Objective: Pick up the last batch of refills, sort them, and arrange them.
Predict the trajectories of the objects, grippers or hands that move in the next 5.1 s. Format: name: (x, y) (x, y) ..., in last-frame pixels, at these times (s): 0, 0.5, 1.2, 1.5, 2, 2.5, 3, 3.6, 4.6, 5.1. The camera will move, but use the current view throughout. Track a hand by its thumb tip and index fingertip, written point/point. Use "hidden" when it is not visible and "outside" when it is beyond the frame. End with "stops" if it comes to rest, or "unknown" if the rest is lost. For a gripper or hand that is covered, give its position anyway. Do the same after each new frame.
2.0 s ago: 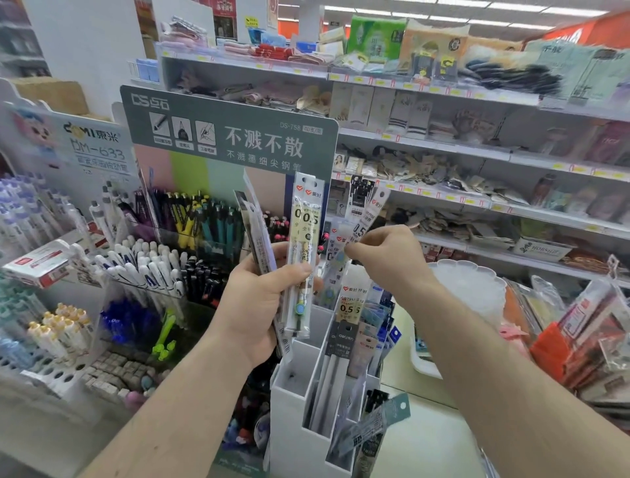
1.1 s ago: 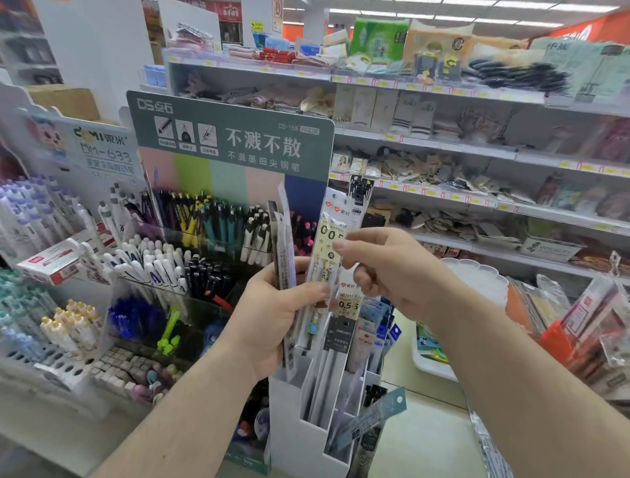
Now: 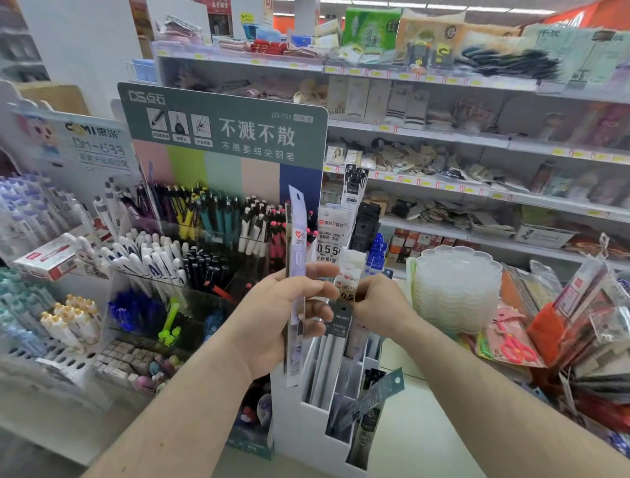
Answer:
lavender refill pack: (296, 281) (315, 300) (425, 325) (375, 374) (365, 385) stops
single yellow 0.5 refill pack: hidden hidden (294, 298) (305, 298) (314, 288) (333, 286) (362, 279) (328, 253) (347, 284) (346, 286)
black and gold refill pack: hidden hidden hidden hidden hidden (316, 279) (312, 287) (297, 268) (281, 273) (338, 297)
left hand: (320, 287)/(341, 273) (342, 300)/(366, 298) (317, 278)/(326, 278) (327, 279)/(336, 275) (320, 279)/(342, 267) (336, 266)/(361, 256) (339, 265)/(346, 267) (339, 274)/(340, 266) (299, 247)/(319, 257) (336, 244)/(386, 294)
right hand: (345, 302)/(338, 305) (324, 263)/(334, 264) (430, 326)/(430, 330) (381, 361)/(394, 369) (354, 334)/(361, 339) (330, 347)/(346, 341) (369, 315)/(390, 318) (327, 346)/(338, 346) (345, 295)/(346, 295) (365, 271)/(362, 269)

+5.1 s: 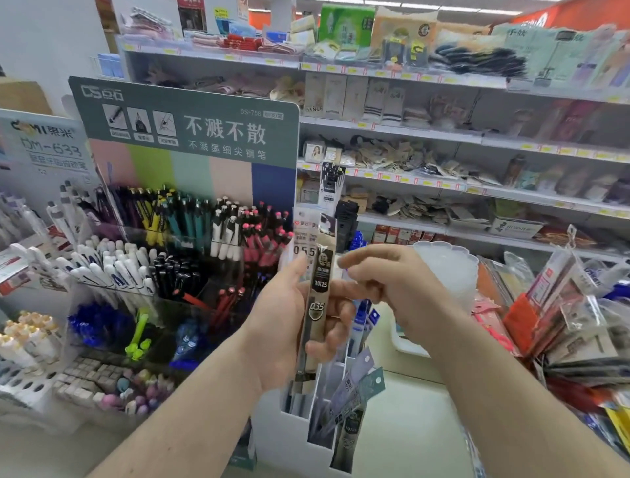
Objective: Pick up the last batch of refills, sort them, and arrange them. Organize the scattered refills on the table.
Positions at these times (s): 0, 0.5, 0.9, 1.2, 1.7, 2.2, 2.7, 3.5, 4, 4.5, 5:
black and gold refill pack: (317, 301) (464, 330) (376, 399) (359, 415) (345, 456) (353, 412) stops
pile of blue and white refill packs: (602, 429) (602, 429) (602, 429) (602, 429) (602, 429) (602, 429) outside (607, 455) (575, 451) (529, 439) (509, 437)
left hand: (311, 247)/(364, 297) (363, 279)/(382, 297) (379, 305)/(390, 314) (382, 316)/(393, 325) (433, 375)/(441, 374) (559, 456)/(570, 458) outside/(510, 419) outside/(511, 418) outside/(487, 422) outside/(446, 414) (457, 470)/(417, 399)
right hand: (342, 274)/(339, 272) (483, 305)/(485, 334) (381, 388)/(386, 402) (367, 394)/(363, 398) (360, 442)/(369, 454) outside outside outside (523, 462)/(552, 440) (489, 451)/(511, 416) (510, 471)/(546, 460)

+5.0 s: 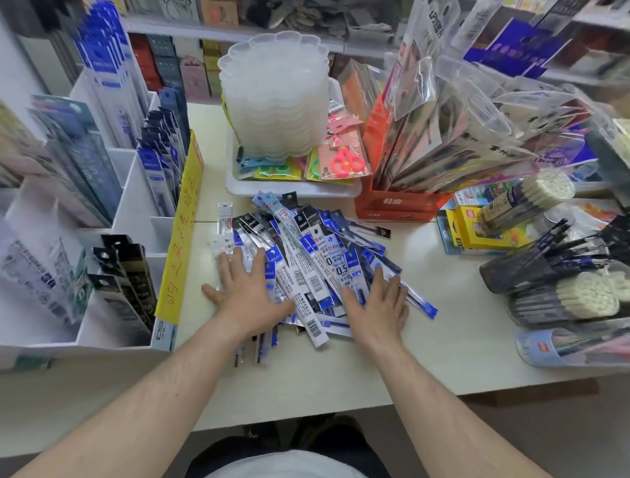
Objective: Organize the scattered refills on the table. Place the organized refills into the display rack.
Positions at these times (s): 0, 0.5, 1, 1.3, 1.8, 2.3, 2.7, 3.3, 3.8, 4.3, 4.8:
pile of blue and white refill packs: (300, 268) (296, 264) (315, 260) (331, 260) (347, 266) stops
bundle of assorted refill packs: hidden hidden (249, 279) (235, 292) (226, 282) (253, 239) (261, 260) (250, 258) (179, 247) (210, 289) (216, 275)
teal 0.5 refill pack: hidden hidden hidden hidden hidden hidden hidden hidden (241, 262) (290, 300) (240, 272)
left hand: (295, 299)/(259, 244) (284, 300)/(234, 243) (281, 292)/(223, 244) (236, 283)/(230, 254) (239, 273)/(231, 243) (274, 261)/(262, 225) (289, 282)/(252, 224) (264, 285)/(246, 228) (209, 241)/(209, 247) (237, 270)/(226, 259) (252, 249)/(243, 237)
right hand: (345, 285)/(382, 267) (300, 312)/(316, 269) (352, 283)/(362, 254) (318, 301)/(325, 274) (301, 291)/(297, 282) (237, 300)/(241, 242) (246, 313)/(263, 249) (242, 305)/(247, 283) (240, 289)/(234, 267) (285, 303)/(287, 284) (235, 271)/(263, 264)

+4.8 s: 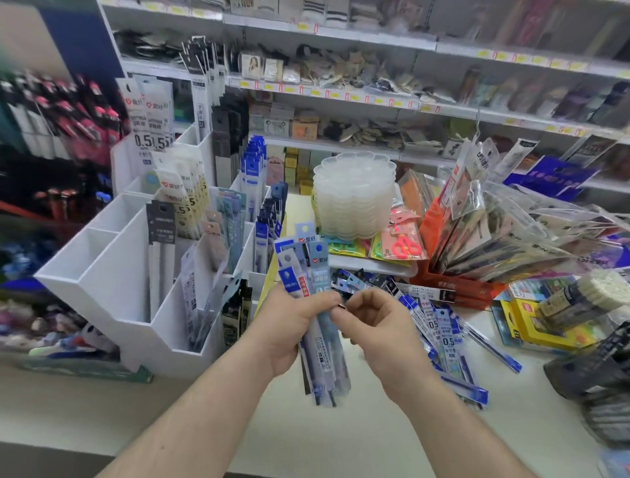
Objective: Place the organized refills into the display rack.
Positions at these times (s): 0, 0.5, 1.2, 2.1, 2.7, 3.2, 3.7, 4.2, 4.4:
bundle of assorted refill packs: (310, 315) (271, 257) (206, 292) (268, 288) (240, 291) (232, 280) (218, 282) (210, 279) (216, 275)
teal 0.5 refill pack: (328, 315) (293, 236) (260, 285) (336, 284) (304, 261) (298, 248) (288, 234) (291, 231) (291, 226)
blue Deli refill pack: hidden hidden (205, 266) (285, 280) (273, 302) (263, 296) (245, 288) (246, 283) (246, 277)
blue-topped clear Deli refill pack: (303, 330) (261, 269) (192, 310) (256, 306) (230, 312) (226, 301) (204, 298) (197, 295) (203, 291)
white refill pack with red label: hidden (271, 251) (208, 292) (268, 288) (244, 292) (240, 281) (218, 282) (212, 279) (218, 274)
left hand: (338, 300)/(334, 289) (303, 258)/(302, 229) (246, 306)/(250, 260) (300, 307)/(303, 268) (275, 310)/(275, 270) (275, 290)/(254, 256) (252, 294)/(245, 265) (251, 284)/(237, 255) (259, 289)/(245, 260)
right hand: (326, 314)/(346, 311) (266, 337)/(263, 318) (235, 266)/(222, 266) (295, 268)/(298, 267) (255, 282)/(256, 264) (258, 249)/(250, 255) (249, 235)/(239, 253) (242, 232)/(253, 243) (242, 225)/(248, 232)

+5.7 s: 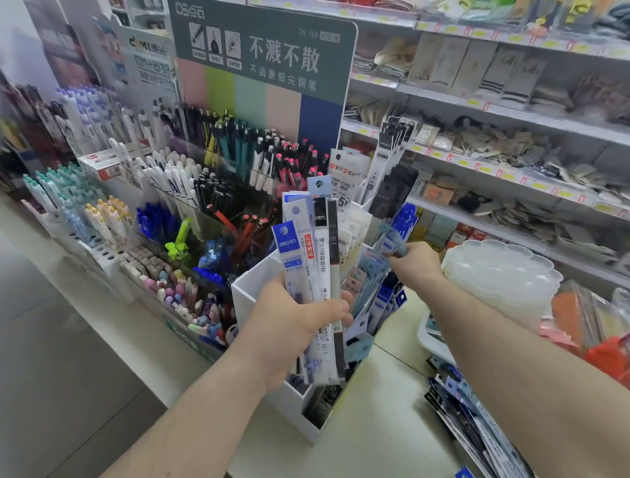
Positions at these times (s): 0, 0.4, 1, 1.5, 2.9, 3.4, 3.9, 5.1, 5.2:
bundle of assorted refill packs: (315, 291) (312, 299) (297, 299) (275, 292) (356, 342) (361, 341) (308, 304) (321, 281) (334, 283)
teal 0.5 refill pack: (391, 241) (431, 282) (449, 290) (398, 271) hidden hidden (371, 287) stops
black and grey refill pack: (336, 286) (333, 295) (319, 300) (298, 292) (380, 340) (407, 355) (486, 304) (396, 194) (396, 194)
blue-topped clear Deli refill pack: (299, 296) (296, 306) (277, 309) (257, 304) (337, 348) (344, 350) (288, 314) (302, 291) (315, 293)
white refill pack with red label: (314, 286) (312, 299) (295, 299) (275, 294) (354, 334) (361, 338) (306, 304) (318, 281) (331, 283)
left hand: (343, 304)/(336, 283) (341, 313)/(333, 287) (326, 318)/(319, 291) (308, 314)/(299, 284) (391, 372)/(387, 333) (397, 371)/(390, 328) (338, 328)/(331, 292) (350, 302)/(338, 267) (362, 309)/(355, 274)
right hand: (386, 255)/(390, 264) (431, 254)/(410, 268) (441, 263)/(416, 274) (387, 279)/(385, 274) (363, 322)/(379, 332) (393, 328)/(393, 323) (474, 282)/(466, 293) (400, 211)/(394, 208) (397, 217)/(396, 220)

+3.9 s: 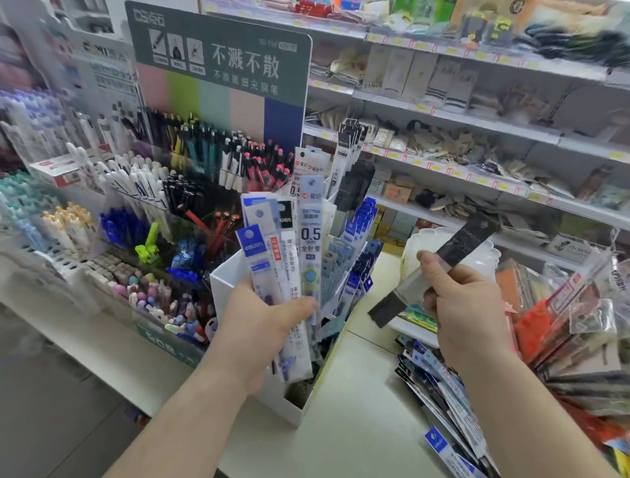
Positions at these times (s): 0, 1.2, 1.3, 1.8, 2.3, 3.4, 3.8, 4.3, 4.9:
bundle of assorted refill packs: (283, 286) (293, 264) (306, 265) (359, 307) (363, 318) (344, 328) (293, 284) (280, 286) (315, 303)
black and grey refill pack: (433, 271) (356, 186) stops
blue-topped clear Deli refill pack: (266, 296) (277, 274) (289, 276) (366, 312) (415, 340) (398, 342) (412, 325) (356, 284) (363, 265)
white refill pack with red label: (282, 286) (291, 264) (303, 265) (334, 294) (368, 326) (373, 335) (323, 290) (308, 295) (341, 307)
left hand: (312, 305)/(303, 274) (320, 280)/(308, 250) (331, 285)/(323, 255) (386, 338)/(393, 286) (401, 341)/(394, 301) (371, 357)/(367, 316) (321, 307)/(317, 271) (307, 310)/(299, 275) (339, 327)/(340, 289)
right hand: (424, 255)/(417, 264) (360, 201)/(355, 199) (356, 204)/(356, 207) (347, 295)/(357, 283) (401, 301)/(389, 289) (390, 301)/(375, 298) (417, 300)/(410, 298) (347, 293)/(350, 308) (355, 273)/(356, 280)

